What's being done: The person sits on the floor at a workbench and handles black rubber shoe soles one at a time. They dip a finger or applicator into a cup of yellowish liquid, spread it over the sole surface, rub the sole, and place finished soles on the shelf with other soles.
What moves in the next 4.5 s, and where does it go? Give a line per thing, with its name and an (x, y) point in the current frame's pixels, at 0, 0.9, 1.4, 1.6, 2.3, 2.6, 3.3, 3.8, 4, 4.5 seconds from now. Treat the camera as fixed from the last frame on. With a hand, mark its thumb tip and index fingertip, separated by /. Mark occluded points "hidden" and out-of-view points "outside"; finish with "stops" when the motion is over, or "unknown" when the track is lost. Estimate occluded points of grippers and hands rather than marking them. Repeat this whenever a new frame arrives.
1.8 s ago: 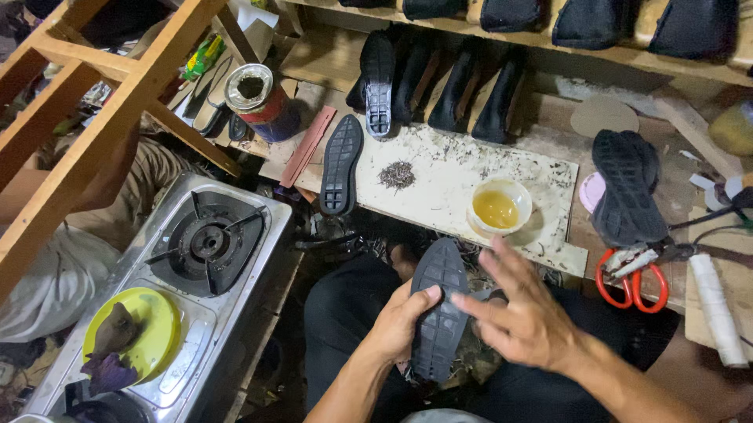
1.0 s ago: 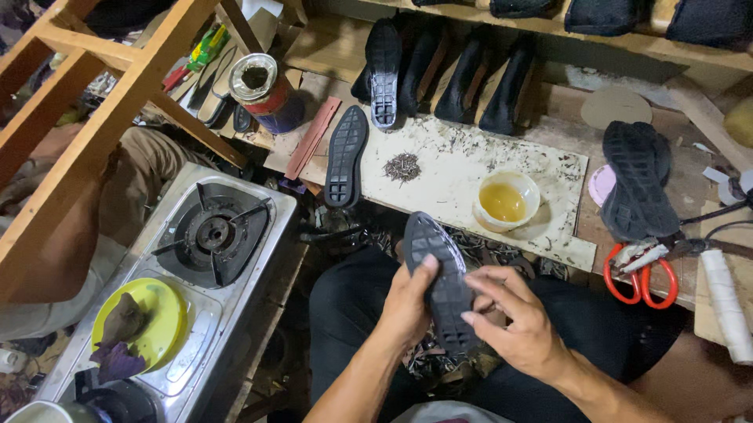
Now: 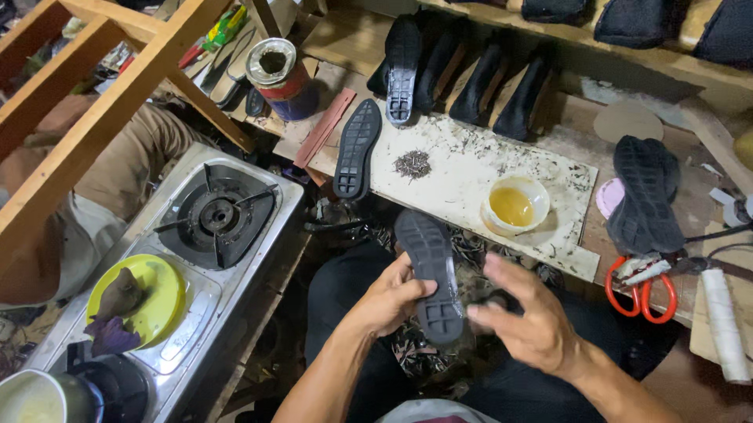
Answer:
black rubber shoe sole: (432, 277) (432, 266) (453, 313) (445, 296) (449, 309) (453, 315) (445, 294) (433, 271) (432, 259) (424, 255)
left hand: (432, 289)/(437, 258) (449, 320)/(459, 291) (451, 316)/(459, 284) (441, 314)/(445, 281) (438, 303)/(450, 262) (446, 318)/(461, 273) (443, 313)/(451, 269) (437, 299)/(441, 263) (439, 289)/(439, 249) (436, 278)/(427, 242)
right hand: (487, 311)/(468, 308) (496, 290)/(510, 233) (472, 262)/(477, 220) (484, 242)/(496, 189) (480, 307)/(458, 282) (501, 276)/(476, 251) (482, 304)/(467, 278) (489, 304)/(466, 291) (479, 300)/(455, 283) (483, 310)/(457, 309)

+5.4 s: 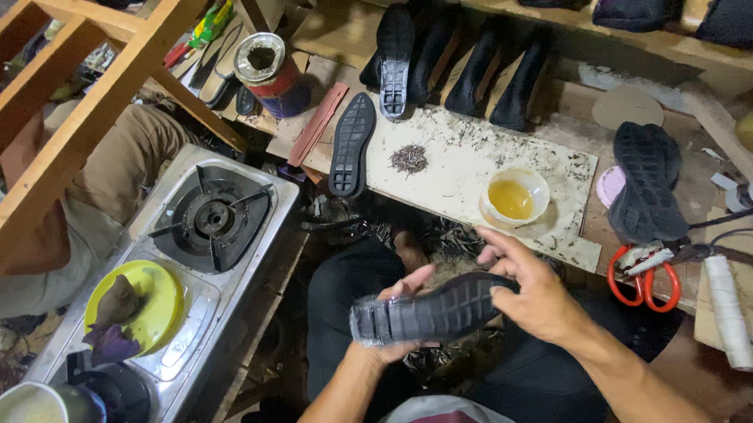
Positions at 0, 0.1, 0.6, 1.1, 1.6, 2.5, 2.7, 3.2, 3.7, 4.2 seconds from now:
black rubber shoe sole: (433, 311) (433, 318) (414, 311) (430, 309) (435, 299) (421, 283) (432, 276) (398, 256) (402, 196) (437, 52)
left hand: (397, 279)/(436, 271) (397, 283)/(454, 281) (372, 280)/(422, 257) (365, 274)/(440, 252) (389, 256)/(445, 246) (358, 264)/(419, 243) (369, 260)/(431, 236) (337, 255)/(382, 211) (334, 259)/(371, 222) (337, 270)/(337, 250)
right hand: (491, 294)/(479, 233) (488, 294)/(461, 239) (502, 221)/(515, 198) (449, 340)/(438, 305) (442, 325)/(435, 300) (502, 225)/(511, 226) (449, 313)/(435, 278) (429, 347)/(426, 302) (459, 242)/(470, 188) (442, 75)/(463, 6)

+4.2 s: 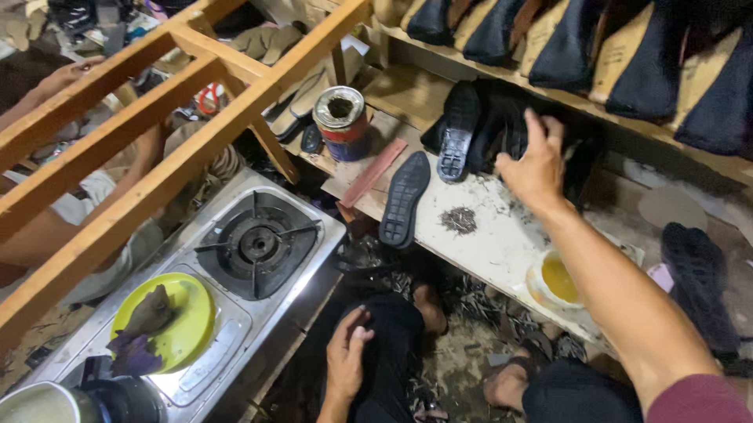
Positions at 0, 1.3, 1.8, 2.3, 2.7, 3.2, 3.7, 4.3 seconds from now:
black rubber shoe sole: (405, 199) (384, 349) (411, 360) (426, 385) (466, 387) (480, 392) (480, 346) (472, 360)
left hand: (363, 316)/(365, 295) (357, 303)/(396, 305) (406, 345)/(417, 343) (421, 350)/(433, 328) (459, 356)/(475, 334) (466, 369)/(480, 349) (471, 378)/(480, 342) (458, 367)/(471, 341)
right hand: (498, 149)/(530, 95) (432, 393)/(413, 357) (527, 296)/(544, 262) (551, 303)/(565, 306) (508, 385)/(493, 365) (516, 370)/(499, 350) (497, 383)/(497, 346) (511, 391)/(491, 384)

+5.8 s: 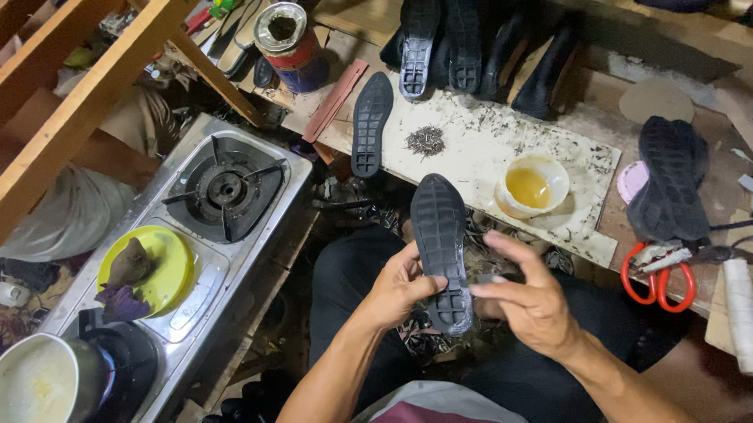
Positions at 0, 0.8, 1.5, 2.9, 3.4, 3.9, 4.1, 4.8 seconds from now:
black rubber shoe sole: (442, 253) (427, 231) (453, 286) (455, 288) (450, 282) (433, 269) (446, 272) (430, 239)
left hand: (442, 284)/(451, 246) (448, 281)/(439, 236) (455, 297)/(453, 262) (449, 292)/(455, 251) (450, 294)/(456, 254) (432, 276)/(438, 240) (449, 293)/(451, 237) (441, 255)/(429, 211)
right hand: (494, 293)/(470, 289) (478, 284)/(493, 233) (493, 232)/(503, 193) (486, 286)/(459, 269) (484, 284)/(475, 256) (491, 292)/(467, 284) (490, 271)/(467, 252) (484, 296)/(458, 286)

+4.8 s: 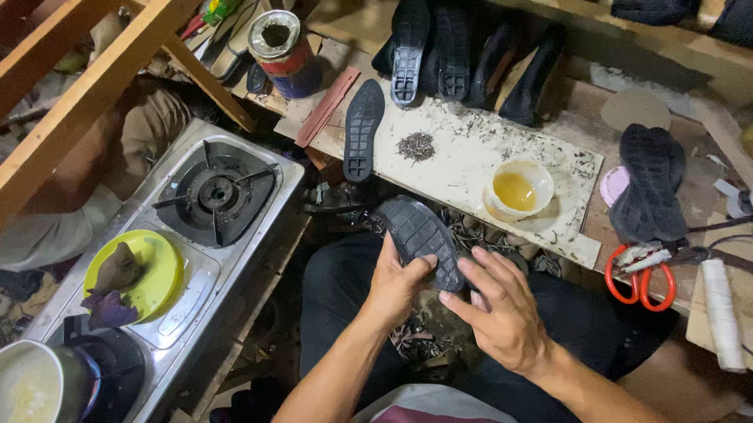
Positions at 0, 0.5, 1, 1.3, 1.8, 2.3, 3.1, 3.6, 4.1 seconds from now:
black rubber shoe sole: (421, 242) (414, 308) (413, 308) (420, 299) (407, 277) (392, 255) (504, 58) (498, 64) (498, 64)
black rubber shoe sole: (362, 129) (362, 129) (362, 129) (362, 129) (362, 129) (362, 129) (362, 129) (362, 129) (364, 145)
left hand: (433, 258)/(421, 215) (376, 275)/(415, 258) (350, 273)/(422, 256) (352, 266)/(431, 248) (340, 247)/(412, 223) (346, 245)/(370, 206) (346, 262)/(352, 241) (355, 267)/(362, 246) (345, 256)/(361, 238)
right hand: (474, 298)/(449, 289) (473, 293)/(465, 226) (505, 219)/(523, 221) (436, 330)/(423, 296) (411, 361)/(401, 329) (407, 335)/(416, 268) (497, 86)/(526, 17) (408, 150)/(405, 101) (383, 180)/(368, 156)

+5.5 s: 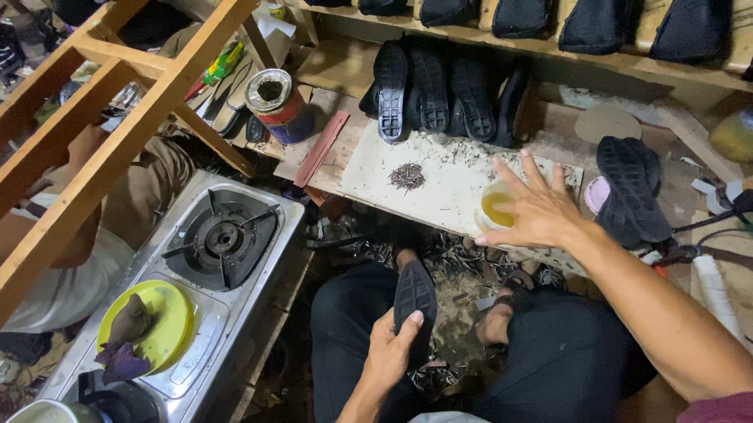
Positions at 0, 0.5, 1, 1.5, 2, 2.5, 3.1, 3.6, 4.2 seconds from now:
black rubber shoe sole: (414, 305) (428, 325) (444, 333) (439, 307) (431, 291) (419, 298) (439, 298) (437, 293) (419, 268)
left hand: (418, 316)/(424, 321) (425, 306)/(436, 281) (438, 328)/(455, 306) (433, 297)/(441, 280) (431, 305)/(433, 282) (420, 317)/(420, 282) (433, 314)/(446, 282) (433, 311)/(444, 273) (428, 284)/(421, 258)
right hand: (483, 247)/(490, 209) (490, 299)/(475, 274) (493, 291)/(464, 277) (476, 319)/(453, 304) (464, 299)/(456, 260) (501, 234)/(519, 231) (479, 322)/(448, 302) (483, 319)/(463, 322) (472, 327)/(446, 317)

